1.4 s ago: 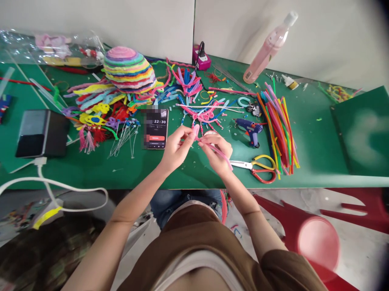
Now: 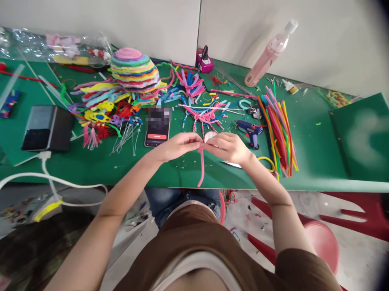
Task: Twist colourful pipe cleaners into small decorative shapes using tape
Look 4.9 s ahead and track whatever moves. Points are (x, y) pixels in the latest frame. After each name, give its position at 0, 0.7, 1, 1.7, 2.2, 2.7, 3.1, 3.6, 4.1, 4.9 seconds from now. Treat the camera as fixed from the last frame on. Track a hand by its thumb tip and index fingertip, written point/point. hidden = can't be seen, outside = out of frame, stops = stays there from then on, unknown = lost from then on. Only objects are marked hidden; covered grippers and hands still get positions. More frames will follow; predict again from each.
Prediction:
pink pipe cleaner: (202, 150) (205, 153) (205, 143) (201, 133) (196, 126) (196, 128) (200, 135) (203, 138) (202, 131) (200, 132)
left hand: (202, 145)/(202, 148) (198, 148)/(202, 152) (200, 140)/(200, 142) (205, 130)/(200, 137) (196, 122)/(194, 126) (201, 126)/(197, 127) (205, 132)/(202, 137) (209, 143)/(205, 144) (209, 131)/(205, 136) (199, 129)/(197, 125)
right hand: (207, 149)/(202, 148) (203, 150)/(209, 154) (202, 140)/(205, 143) (203, 133)/(205, 136) (196, 135)/(200, 135) (201, 135)/(200, 137) (208, 136)/(208, 138) (212, 130)/(212, 129) (203, 130)/(202, 133) (202, 129)/(200, 133)

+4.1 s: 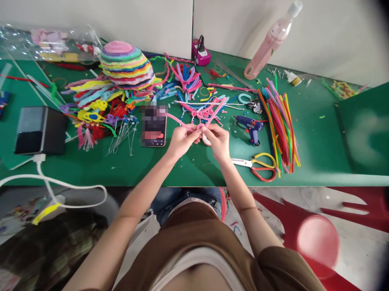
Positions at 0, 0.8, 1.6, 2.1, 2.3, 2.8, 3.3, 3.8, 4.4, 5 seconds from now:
pink pipe cleaner: (199, 128) (197, 129) (197, 132) (195, 131) (195, 123) (193, 120) (193, 120) (192, 124) (189, 126) (190, 122)
left hand: (206, 129)/(203, 134) (196, 127)/(194, 122) (197, 132)/(195, 135) (202, 133)/(197, 135) (198, 121)/(195, 124) (197, 116)/(194, 122) (195, 123)/(189, 111) (192, 127)/(193, 123) (193, 130)/(192, 127) (194, 122)/(193, 124)
right hand: (201, 128)/(200, 130) (199, 126)/(198, 130) (196, 133)/(196, 140) (201, 134)/(201, 141) (197, 123)/(199, 130) (197, 120)/(194, 123) (198, 120)/(198, 129) (199, 124)/(196, 129) (193, 128)/(193, 134) (195, 124)/(193, 127)

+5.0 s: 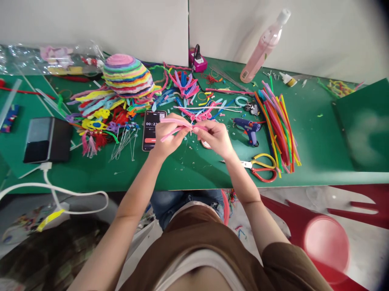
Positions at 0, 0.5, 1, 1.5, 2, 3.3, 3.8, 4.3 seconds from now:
pink pipe cleaner: (188, 126) (189, 125) (193, 134) (197, 151) (191, 150) (191, 139) stops
left hand: (192, 127)/(191, 128) (199, 126)/(190, 131) (197, 138)/(194, 141) (190, 159)/(189, 157) (191, 148)/(190, 149) (194, 137)/(193, 139) (195, 131)/(194, 135) (199, 138)/(196, 136)
right hand: (192, 128)/(191, 131) (197, 131)/(193, 133) (201, 131)/(202, 135) (197, 150)/(201, 152) (192, 148)/(195, 151) (195, 138)/(196, 143) (196, 133)/(198, 139) (197, 131)/(199, 140)

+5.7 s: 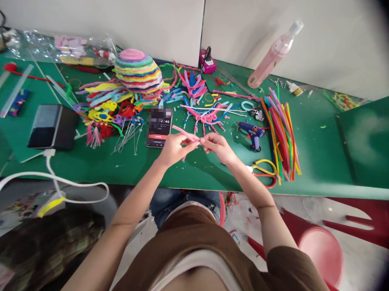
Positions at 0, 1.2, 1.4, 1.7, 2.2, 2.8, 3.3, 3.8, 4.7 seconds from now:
pink pipe cleaner: (196, 140) (195, 140) (194, 139) (196, 140) (197, 143) (192, 146) (192, 155) (196, 142) (197, 133)
left hand: (200, 144)/(198, 143) (198, 144)/(195, 143) (198, 143)/(196, 144) (195, 146)/(195, 145) (195, 147)/(195, 146) (200, 144)/(196, 146) (198, 155)/(194, 157) (199, 139)/(195, 142) (197, 134)/(192, 137)
right hand: (200, 140)/(203, 146) (198, 141)/(198, 143) (198, 142)/(198, 143) (199, 143)/(199, 144) (200, 143)/(199, 145) (199, 141)/(197, 144) (194, 141)/(190, 147) (202, 137)/(200, 141) (199, 133)/(199, 133)

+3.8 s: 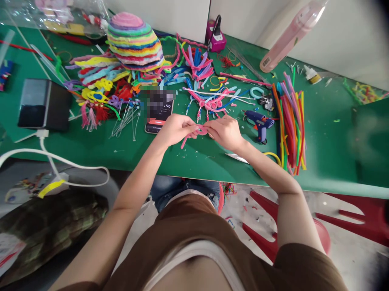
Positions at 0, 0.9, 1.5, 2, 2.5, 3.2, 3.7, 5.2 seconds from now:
pink pipe cleaner: (199, 130) (201, 121) (199, 119) (204, 123) (202, 128) (201, 125) (196, 121) (201, 124)
left hand: (202, 127)/(198, 130) (201, 122)/(195, 124) (202, 117)/(196, 120) (210, 127)/(203, 127) (206, 121)/(202, 126) (209, 117)/(205, 123) (199, 107)/(197, 116) (202, 122)/(200, 125)
right hand: (206, 125)/(203, 129) (203, 120)/(203, 120) (208, 116)/(201, 114) (208, 113)/(204, 119) (205, 117)/(201, 121) (206, 129)/(206, 118) (199, 135)/(192, 134) (203, 120)/(204, 123)

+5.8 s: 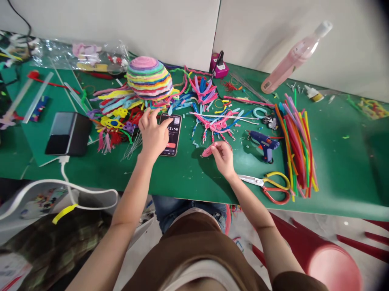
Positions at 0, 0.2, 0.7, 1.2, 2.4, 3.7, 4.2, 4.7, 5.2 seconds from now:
pink pipe cleaner: (208, 151) (208, 151) (207, 152) (207, 152) (207, 152) (207, 152) (215, 137) (210, 141) (209, 140)
left hand: (166, 128)/(173, 121) (166, 131)/(176, 123) (165, 139)/(174, 132) (160, 140)/(167, 128) (164, 140)/(171, 131) (164, 136)/(169, 128) (217, 141)/(216, 141) (214, 142)/(214, 143) (209, 136)/(210, 143)
right hand: (211, 146)/(212, 148) (212, 147)/(212, 149) (210, 148)/(211, 150) (209, 148)/(210, 150) (209, 149)/(210, 151) (208, 149)/(210, 152) (216, 135)/(218, 137) (212, 137)/(214, 140) (212, 139)/(214, 141)

